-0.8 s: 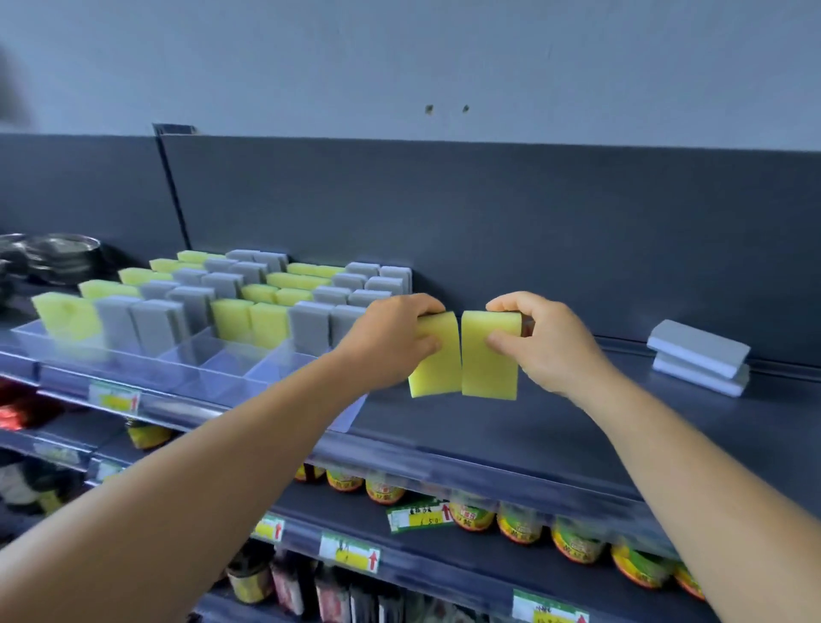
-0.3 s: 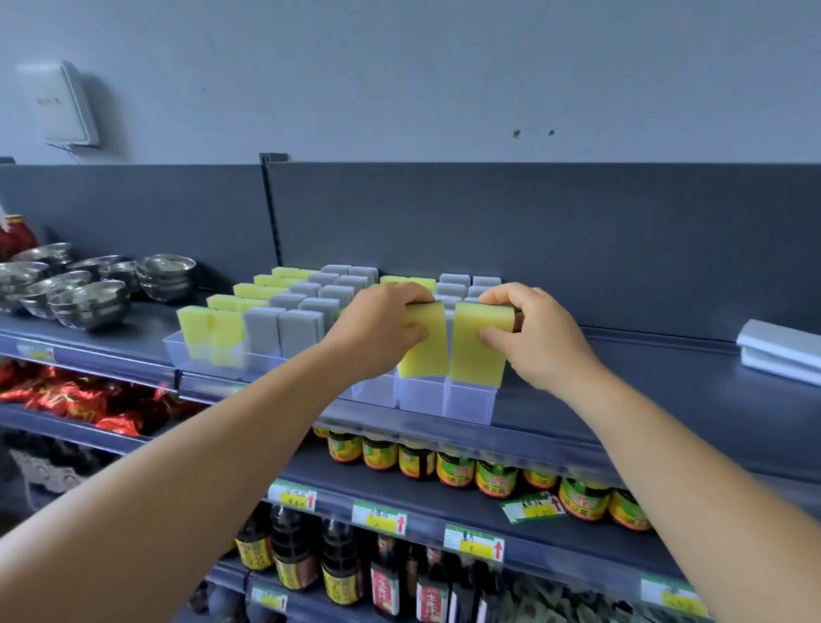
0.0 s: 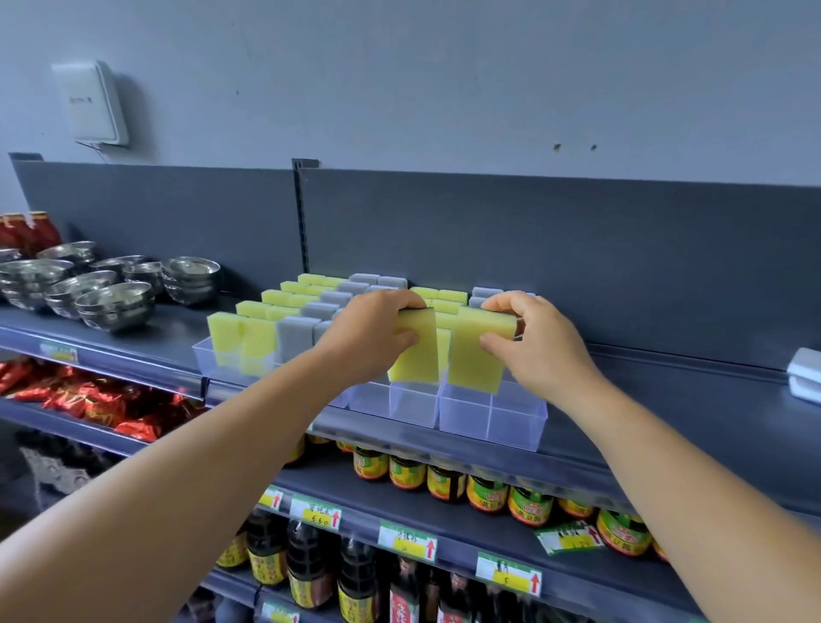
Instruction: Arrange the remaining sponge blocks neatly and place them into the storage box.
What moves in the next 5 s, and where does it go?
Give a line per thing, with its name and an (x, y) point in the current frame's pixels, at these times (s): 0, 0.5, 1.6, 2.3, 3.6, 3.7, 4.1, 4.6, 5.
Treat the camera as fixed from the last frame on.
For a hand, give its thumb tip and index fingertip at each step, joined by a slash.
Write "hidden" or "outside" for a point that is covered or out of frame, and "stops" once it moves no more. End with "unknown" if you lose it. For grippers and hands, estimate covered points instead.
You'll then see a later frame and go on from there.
yellow sponge block: (416, 347) (379, 346) hidden (378, 367) stops
yellow sponge block: (478, 351) (427, 349) (419, 379) stops
gray sponge block: (808, 365) (808, 365) (808, 365) (808, 365) (808, 365) (808, 365) outside outside (756, 371)
gray sponge block: (807, 389) (807, 389) (807, 389) (807, 389) (807, 389) (807, 389) (807, 389) outside (766, 351)
left hand: (412, 327)/(426, 302) (381, 327)/(393, 310) (409, 365)/(417, 327) (659, 422)/(647, 378) outside outside/(811, 346) outside/(787, 356) outside/(815, 357) (761, 358)/(762, 333)
right hand: (482, 333)/(479, 305) (428, 329)/(426, 308) (420, 364)/(438, 319) (688, 432)/(708, 374) outside outside outside outside (815, 338)/(798, 318)

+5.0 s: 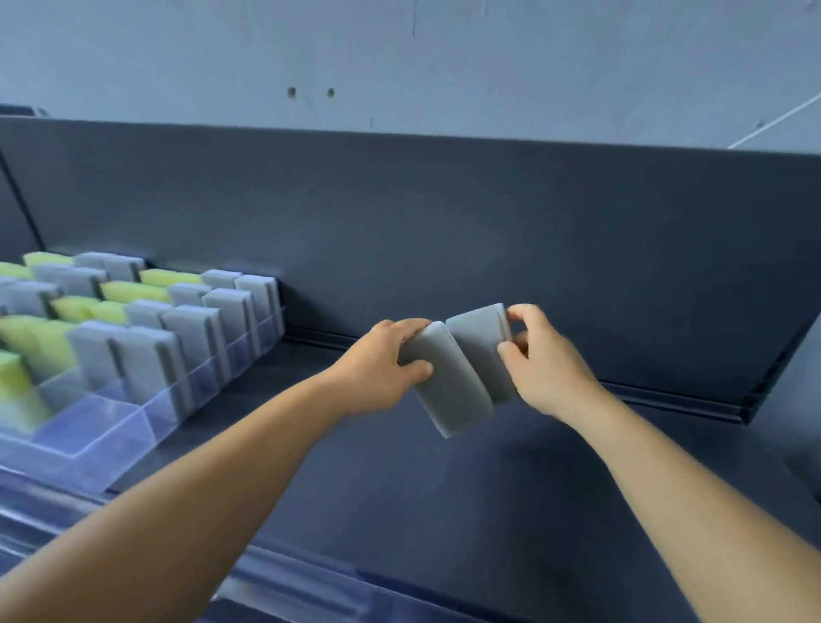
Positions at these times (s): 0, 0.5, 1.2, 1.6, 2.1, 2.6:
gray sponge block: (445, 379) (186, 404) outside (26, 371) (48, 400) (42, 403)
gray sponge block: (488, 351) (259, 375) (98, 339) (121, 382) (121, 406) (128, 413)
left hand: (426, 365)/(444, 332) (154, 387)/(200, 345) outside (2, 346)/(47, 308) (29, 379)/(77, 338) (28, 381)/(50, 359)
right hand: (504, 338)/(500, 312) (223, 365)/(228, 315) (56, 306)/(64, 266) (82, 349)/(83, 322) (70, 383)/(75, 348) (71, 391)/(92, 348)

